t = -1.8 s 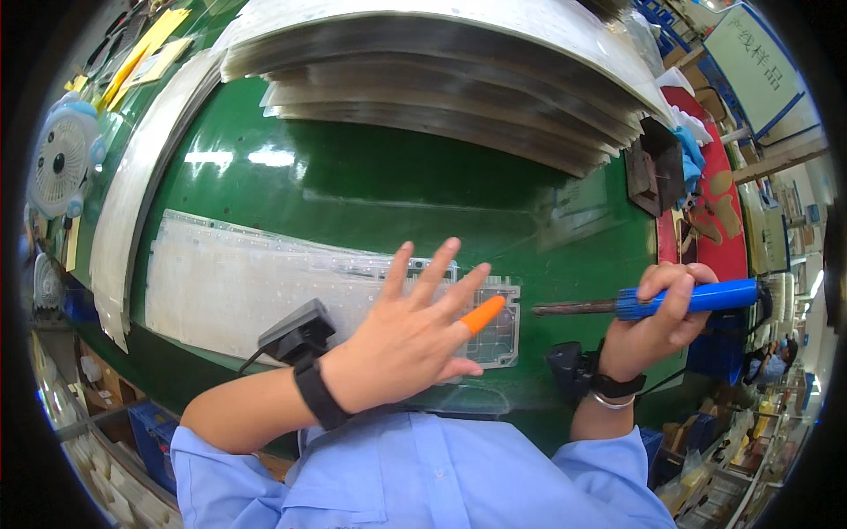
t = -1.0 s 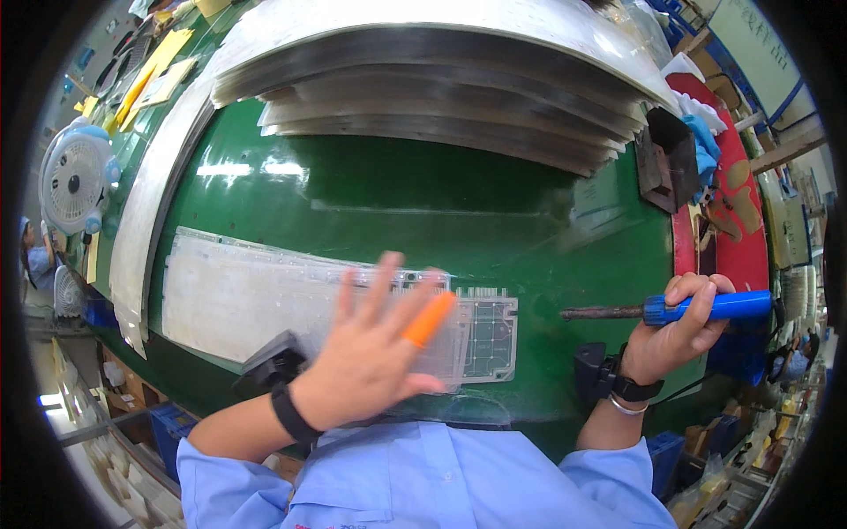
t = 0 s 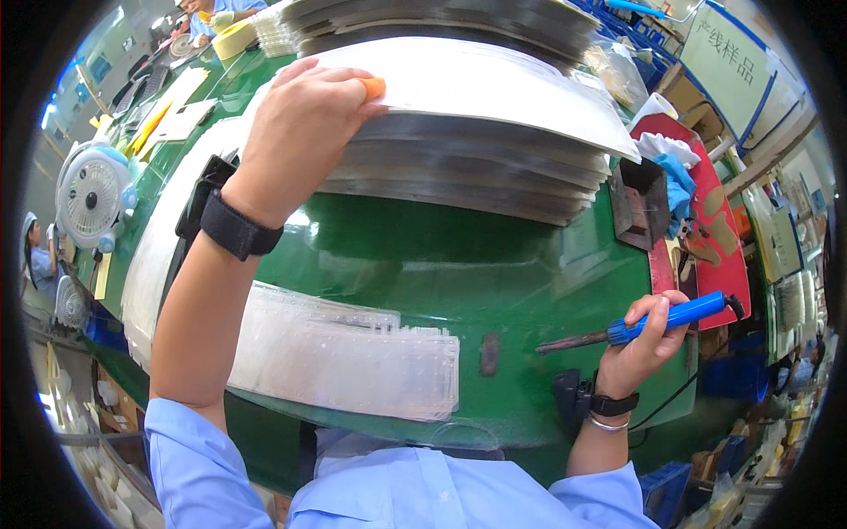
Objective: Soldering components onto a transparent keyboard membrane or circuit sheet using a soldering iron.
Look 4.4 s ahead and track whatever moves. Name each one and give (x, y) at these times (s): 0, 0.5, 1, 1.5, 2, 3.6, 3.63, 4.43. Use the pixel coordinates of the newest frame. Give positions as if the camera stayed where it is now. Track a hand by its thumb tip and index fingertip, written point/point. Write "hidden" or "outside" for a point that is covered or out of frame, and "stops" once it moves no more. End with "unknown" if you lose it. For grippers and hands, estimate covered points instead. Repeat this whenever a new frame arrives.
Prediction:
blue-handled soldering iron: (638, 327) (637, 326) (641, 324) (584, 337) (586, 331) (644, 328) stops
transparent keyboard membrane sheet: (443, 77) (432, 80) (349, 355) (339, 358) (337, 360) (303, 362) (300, 362) hidden
bundle of translucent membrane sheets: (307, 350) (307, 350) (307, 350) (307, 350) (307, 350) (294, 354) (295, 355) (195, 273)
left hand: (378, 109)/(367, 89) (337, 100)/(339, 79) (309, 380)/(307, 367) (332, 418)/(311, 366) (400, 429)/(388, 378) (296, 395)/(307, 317) (299, 397)/(307, 317) (133, 307)/(137, 298)
right hand: (667, 297)/(665, 294) (668, 296)/(666, 293) (681, 297)/(681, 292) (608, 305)/(623, 293) (614, 298)/(626, 286) (673, 303)/(672, 297) (672, 303)/(671, 298) (647, 313)/(671, 288)

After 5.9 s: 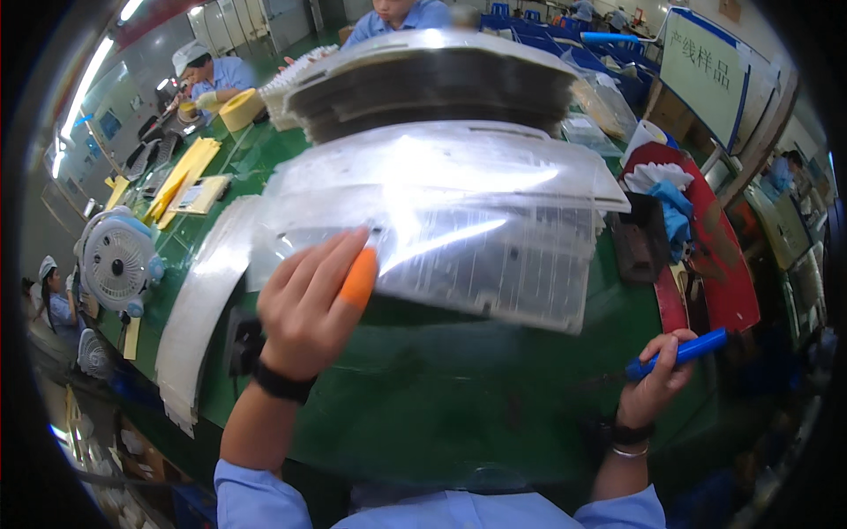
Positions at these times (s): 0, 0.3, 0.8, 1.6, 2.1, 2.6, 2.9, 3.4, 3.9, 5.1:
blue-handled soldering iron: (655, 362) (651, 359) (592, 385) (603, 385) (636, 374) (640, 377) (639, 375) (648, 368) (603, 384) (643, 365)
transparent keyboard membrane sheet: (423, 258) (391, 399) (387, 407) (383, 405) (386, 404) (348, 401) (338, 385) stops
transparent keyboard membrane sheet: hidden (423, 194) (423, 194) (423, 194) (423, 194) (423, 194) (420, 191) (380, 391) (386, 410) (394, 402)
left hand: (362, 267)/(359, 265) (369, 433)/(360, 425) (409, 469)/(383, 430) (473, 472)/(477, 423) (499, 462)/(514, 420) (459, 446)/(453, 399) (390, 237)/(391, 176) (350, 408)/(344, 403) (395, 464)/(357, 431) (510, 444)/(498, 410)
right hand: (672, 335)/(671, 332) (681, 327)/(682, 324) (608, 358)/(622, 348) (630, 352)/(638, 340) (673, 342)/(673, 333) (677, 347)/(677, 338) (672, 347)/(673, 339) (682, 337)/(683, 330) (625, 355)/(637, 340) (677, 333)/(678, 326)

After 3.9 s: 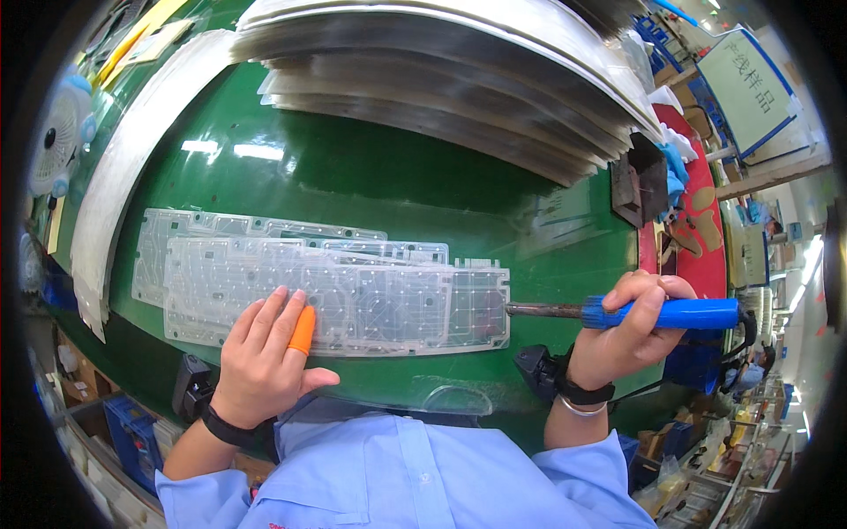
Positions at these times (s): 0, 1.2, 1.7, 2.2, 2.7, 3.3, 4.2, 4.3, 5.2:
blue-handled soldering iron: (622, 312) (637, 306) (640, 311) (640, 305) (638, 306) (639, 310) (648, 306) (648, 312) (605, 314)
transparent keyboard membrane sheet: (337, 302) (347, 292) (352, 304) (317, 337) (291, 321) (343, 346) (343, 346) (343, 346) hidden
transparent keyboard membrane sheet: hidden hidden hidden hidden hidden (498, 11) (380, 262) (356, 296) (322, 298)
left hand: (342, 378)/(293, 328) (479, 362)/(467, 318) (373, 380)/(356, 286) (266, 370)/(282, 355) (294, 396)/(285, 344) (352, 223)/(376, 140) (222, 245)/(219, 235) (225, 281)/(222, 271) (320, 386)/(304, 310)
right hand: (656, 286)/(666, 275) (680, 285)/(678, 279) (685, 293)/(682, 285) (685, 287)/(681, 278) (683, 286)/(679, 279) (679, 294)/(676, 290) (680, 290)/(677, 288) (682, 291)/(679, 289) (630, 287)/(643, 281)

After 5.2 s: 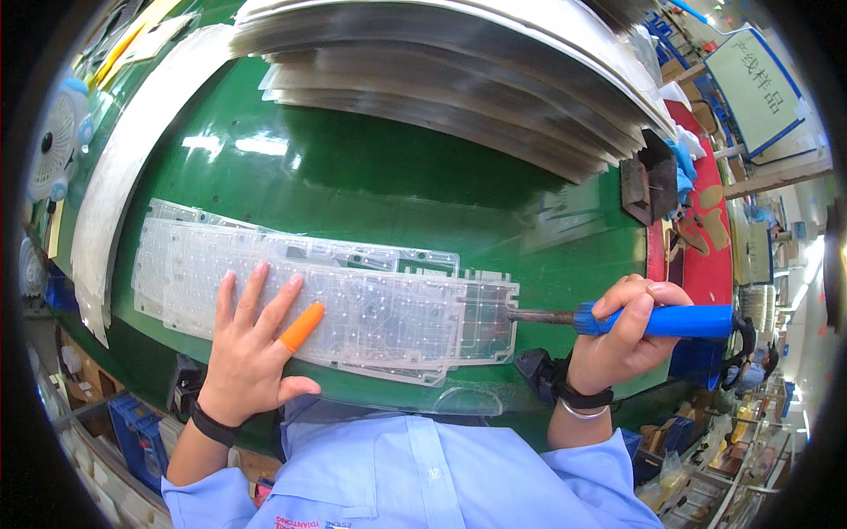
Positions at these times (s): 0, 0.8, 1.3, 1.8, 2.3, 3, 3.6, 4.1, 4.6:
blue-handled soldering iron: (619, 319) (648, 308) (649, 311) (647, 311) (649, 309) (650, 316) (617, 324) (646, 314) (646, 314)
transparent keyboard membrane sheet: hidden hidden hidden outside outside (336, 312) (321, 309) (330, 310) (341, 306)
left hand: (330, 390)/(311, 313) (481, 366)/(497, 310) (444, 387)/(444, 316) (335, 249)/(325, 175) outside (259, 340)/(261, 328) (300, 390)/(262, 331) (478, 391)/(472, 338) (482, 379)/(479, 339)
right hand: (645, 292)/(657, 286) (695, 291)/(691, 280) (693, 295)/(689, 285) (689, 293)/(686, 286) (686, 292)/(683, 285) (695, 297)/(694, 290) (632, 297)/(646, 288) (688, 293)/(690, 279) (691, 297)/(688, 287)

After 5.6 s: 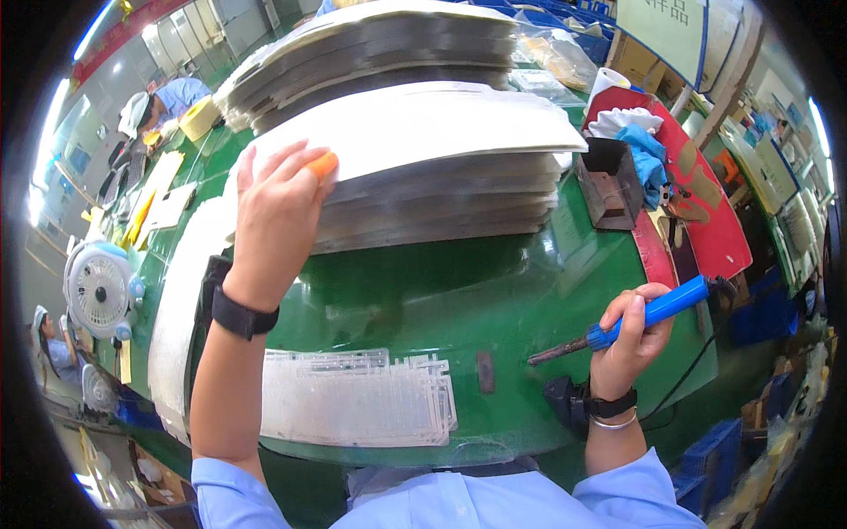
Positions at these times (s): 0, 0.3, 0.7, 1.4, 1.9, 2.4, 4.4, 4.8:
blue-handled soldering iron: (619, 327) (616, 328) (616, 325) (594, 352) (550, 359) (609, 327) (629, 321) (632, 318)
transparent keyboard membrane sheet: (410, 126) (412, 135) (390, 241) (359, 402) (352, 400) (353, 398) hidden hidden
bundle of translucent membrane sheets: hidden hidden hidden (320, 394) (320, 394) (320, 394) (153, 296) (176, 307)
left hand: (325, 181)/(322, 165) (307, 180)/(299, 177) (270, 282)/(264, 268) (325, 428)/(325, 422) (359, 466)/(326, 428) (483, 437)/(468, 402) (107, 351)/(108, 341) (219, 301)/(201, 294)
right hand: (635, 295)/(640, 290) (628, 298)/(634, 292) (631, 293)/(636, 288) (620, 318)/(630, 303) (545, 336)/(564, 320) (640, 288)/(644, 275) (647, 297)/(648, 286) (649, 293)/(649, 285)

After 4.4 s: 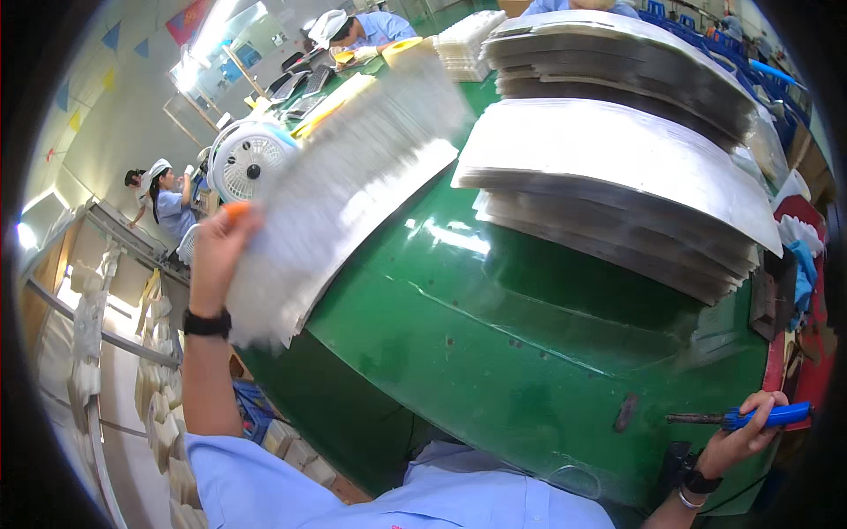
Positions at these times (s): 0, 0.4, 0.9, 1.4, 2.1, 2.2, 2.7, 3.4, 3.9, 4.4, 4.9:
blue-handled soldering iron: (740, 418) (742, 417) (743, 421) (738, 418) (738, 416) (736, 417) (723, 406) (705, 419) (697, 411) (736, 417) (736, 423)
bundle of translucent membrane sheets: (341, 192) (351, 212) stops
transparent keyboard membrane sheet: (622, 159) (622, 159) (622, 159) (622, 159) (629, 167) (632, 167) (551, 329) (508, 368) (512, 365) (517, 368) (505, 365)
left hand: (257, 220)/(262, 212) (398, 226)/(381, 211) (396, 201)/(388, 187) (585, 187)/(580, 124) (572, 203)/(583, 155) (581, 189)/(592, 154) (481, 330)/(484, 320) (482, 424)/(475, 372) (498, 424)/(495, 377) (593, 455)/(625, 414) (575, 437)/(593, 415)
right hand: (761, 404)/(765, 395) (763, 402)/(765, 395) (746, 413)/(773, 392) (765, 395)/(764, 392) (762, 397)/(765, 392) (762, 397)/(765, 392) (774, 395)/(775, 393) (733, 399)/(746, 392) (715, 389)/(730, 383) (773, 397)/(776, 387) (775, 405)/(778, 392)

